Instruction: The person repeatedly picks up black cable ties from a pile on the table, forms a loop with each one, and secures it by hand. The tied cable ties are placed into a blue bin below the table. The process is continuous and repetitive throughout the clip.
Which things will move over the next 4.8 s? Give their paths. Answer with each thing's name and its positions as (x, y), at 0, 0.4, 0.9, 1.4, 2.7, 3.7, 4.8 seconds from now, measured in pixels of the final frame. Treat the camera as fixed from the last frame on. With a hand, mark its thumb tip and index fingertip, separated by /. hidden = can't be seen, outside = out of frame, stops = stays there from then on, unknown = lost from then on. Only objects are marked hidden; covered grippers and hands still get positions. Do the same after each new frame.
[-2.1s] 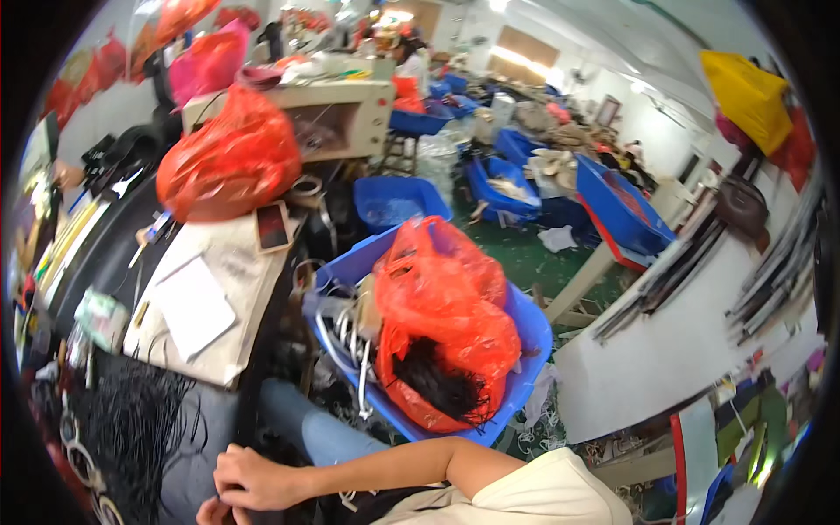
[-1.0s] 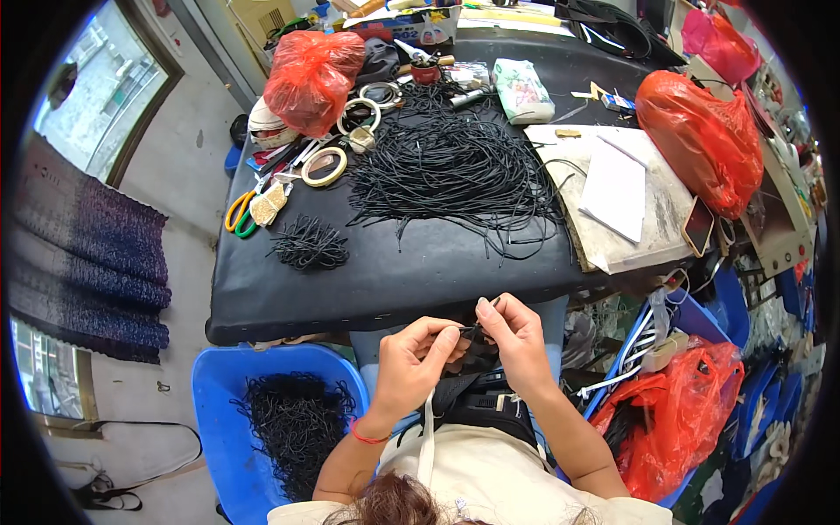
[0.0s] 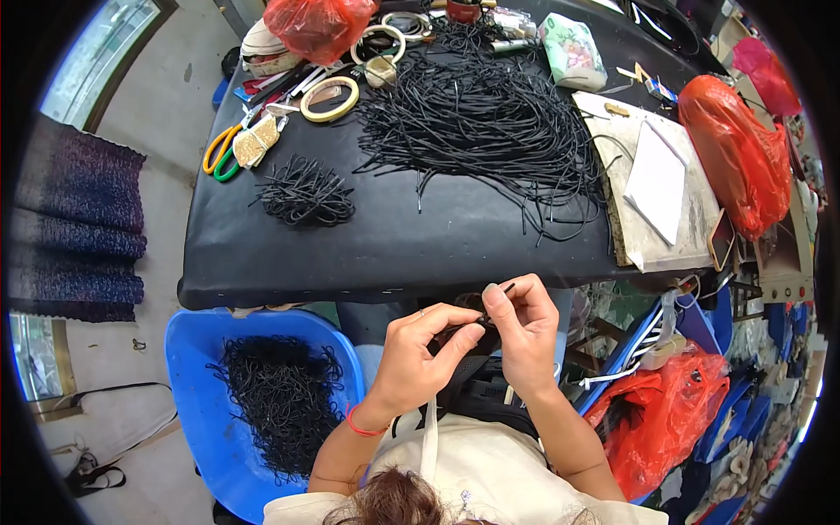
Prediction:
black cord tie: (483, 319) (485, 333) (488, 329) (469, 316) (464, 314) (453, 310) (448, 279)
left hand: (479, 331)/(476, 319) (483, 342)/(484, 337) (480, 342)/(481, 336) (462, 324)/(465, 316) (456, 322)/(461, 317) (421, 298)/(443, 291) (429, 278)/(433, 248)
right hand: (494, 287)/(499, 304) (494, 307)/(498, 331) (498, 296)/(495, 317) (480, 318)/(477, 315) (486, 302)/(474, 314) (487, 290)/(456, 301) (461, 262)/(452, 267)

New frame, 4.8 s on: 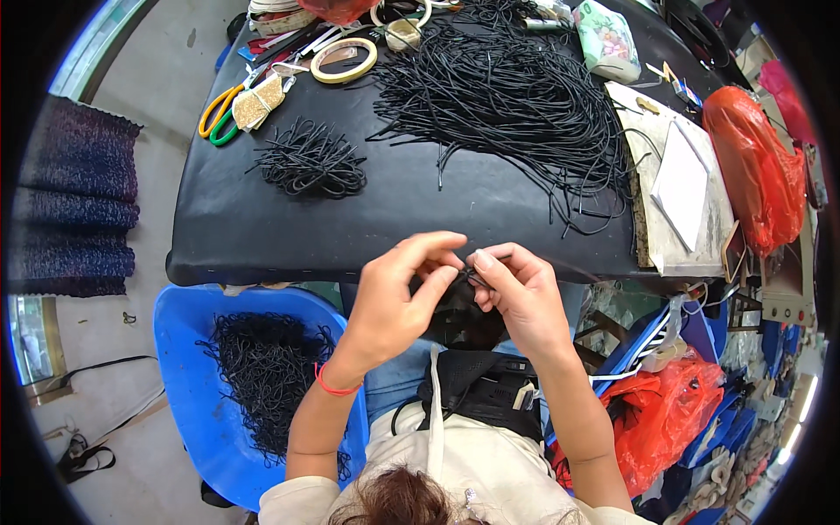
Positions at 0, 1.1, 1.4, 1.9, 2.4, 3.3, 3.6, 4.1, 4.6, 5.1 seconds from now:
black cord tie: (469, 273) (483, 304) (473, 307) (464, 312) (322, 200) hidden hidden hidden hidden hidden
black cord tie: hidden hidden hidden hidden hidden (458, 285) (471, 277) (444, 266) (437, 293) (444, 281)
left hand: (449, 270)/(454, 237) (452, 299)/(462, 286) (464, 305)/(459, 304) (397, 291)/(453, 294) (349, 211)/(348, 210) (442, 301)/(446, 282) (446, 311)/(455, 296) (442, 282)/(447, 268) (406, 266)/(420, 263) (425, 289)/(427, 280)
right hand: (485, 255)/(473, 259) (496, 286)/(496, 310) (468, 311)/(486, 319) (526, 285)/(478, 304) (507, 249)/(510, 239) (487, 299)/(480, 273) (515, 264)/(513, 242) (466, 278)/(464, 261) (487, 289)/(486, 273) (498, 304)/(484, 286)

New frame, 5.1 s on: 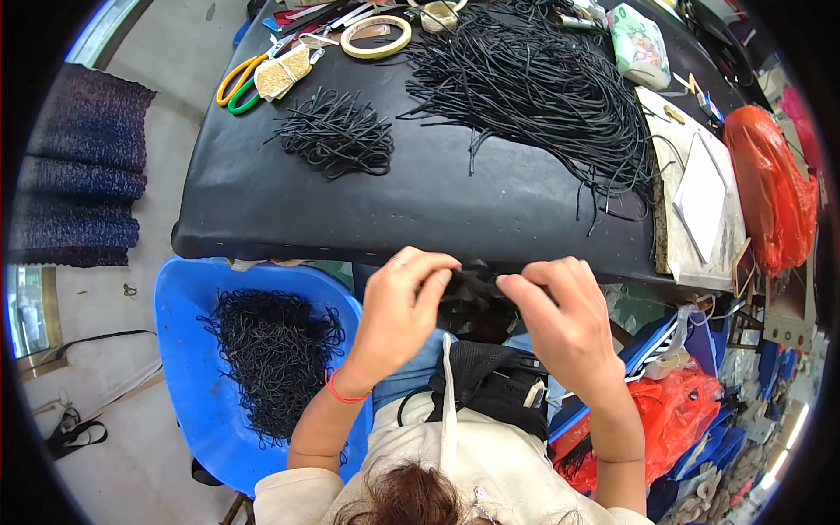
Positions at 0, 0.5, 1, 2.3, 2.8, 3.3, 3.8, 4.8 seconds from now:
black cord tie: (472, 269) (480, 267) (472, 274) (488, 305) (488, 287) (487, 290) (471, 275) (505, 293)
left hand: (451, 276)/(452, 267) (464, 277)/(472, 258) (472, 287)/(456, 260) (485, 318)/(493, 308) (482, 299)/(487, 285) (481, 300)/(482, 295) (465, 270)/(482, 260) (497, 292)/(507, 278)
right hand: (526, 297)/(516, 278) (493, 312)/(481, 289) (482, 281)/(491, 281) (504, 271)/(498, 294) (513, 255)/(499, 275) (498, 301)/(491, 291) (497, 299)/(498, 290) (523, 272)/(509, 265)

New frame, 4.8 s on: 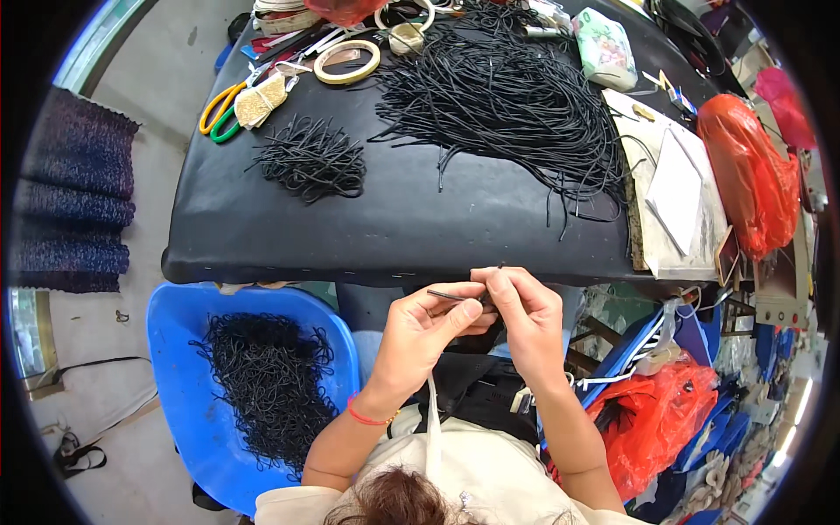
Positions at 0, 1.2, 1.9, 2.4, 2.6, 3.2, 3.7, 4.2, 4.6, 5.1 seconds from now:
black cord tie: hidden hidden (445, 240) (428, 240) (429, 255) (473, 279) (450, 272) (449, 269) (458, 298) (466, 296)
left hand: (472, 301)/(481, 287) (369, 208)/(358, 180) (443, 252)/(455, 243) (416, 242)/(432, 238) (417, 247)/(428, 247) (457, 294)/(465, 283) (437, 281)/(442, 263) (446, 283)/(433, 259) (457, 308)/(439, 260) (467, 308)/(468, 304)
right hand: (496, 280)/(482, 274) (526, 178)/(524, 169) (483, 241)/(485, 225) (465, 269)/(456, 247) (485, 264)/(481, 245) (492, 260)/(487, 248) (457, 306)/(446, 289) (452, 279)/(466, 283) (465, 265)/(462, 268) (470, 265)/(477, 290)

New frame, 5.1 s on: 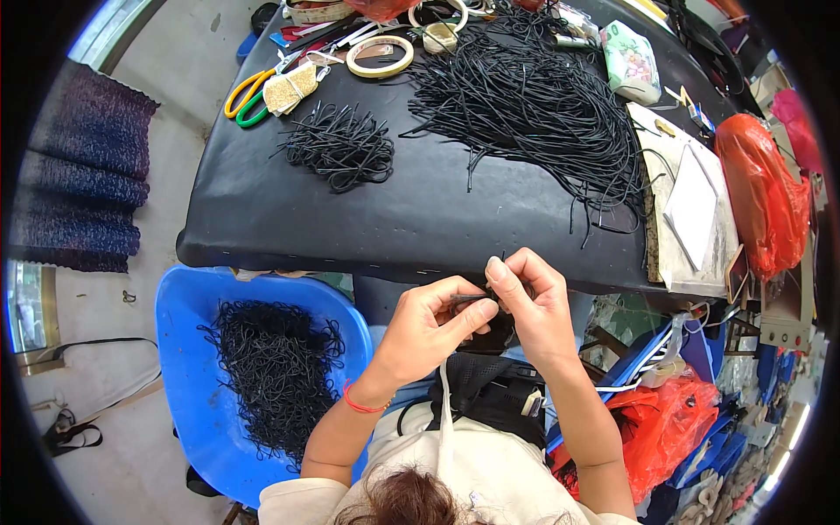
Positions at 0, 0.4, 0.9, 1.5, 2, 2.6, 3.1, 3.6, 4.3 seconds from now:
black cord tie: (488, 295) (505, 297) (493, 279) (479, 280) (483, 285) (479, 274) (507, 300) (494, 289) (489, 279)
left hand: (489, 307)/(489, 303) (493, 314)/(500, 303) (487, 289)/(489, 284) (474, 281)/(476, 283) (485, 286)/(501, 287) (479, 284)/(493, 274) (499, 309)/(504, 292) (484, 297)/(490, 279) (479, 287)/(485, 279)
right hand: (496, 265)/(499, 290) (517, 255)/(514, 285) (506, 268)/(503, 270) (501, 298)/(487, 282) (514, 274)/(507, 264) (527, 247)/(503, 246) (514, 275)/(511, 278) (512, 288)/(502, 284) (493, 277)/(502, 282)

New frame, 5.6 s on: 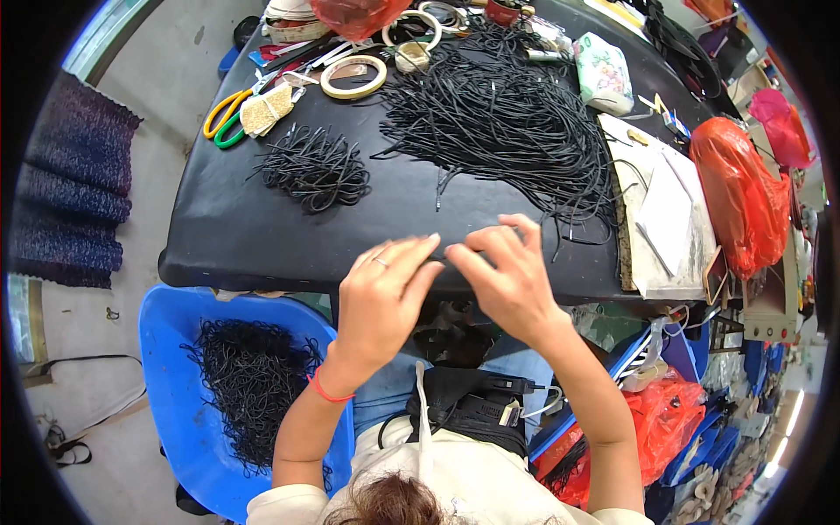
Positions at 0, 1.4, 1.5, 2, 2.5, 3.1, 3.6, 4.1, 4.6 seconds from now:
black cord tie: (442, 257) (435, 274) (427, 272) (440, 284) (441, 292) (444, 322) (448, 324) (458, 328) (456, 316)
left hand: (426, 264)/(427, 240) (429, 288)/(437, 282) (425, 290)/(431, 284) (427, 295)/(438, 273) (431, 301)/(431, 285) (444, 332)/(443, 305) (452, 339)/(449, 329) (456, 342)/(464, 337) (451, 328)/(458, 322)
right hand: (471, 263)/(462, 249) (462, 286)/(463, 272) (476, 287)/(474, 275) (460, 305)/(456, 291) (451, 308)/(450, 306) (452, 302)/(455, 298) (452, 311)/(453, 319) (471, 296)/(475, 318) (464, 309)/(461, 311)

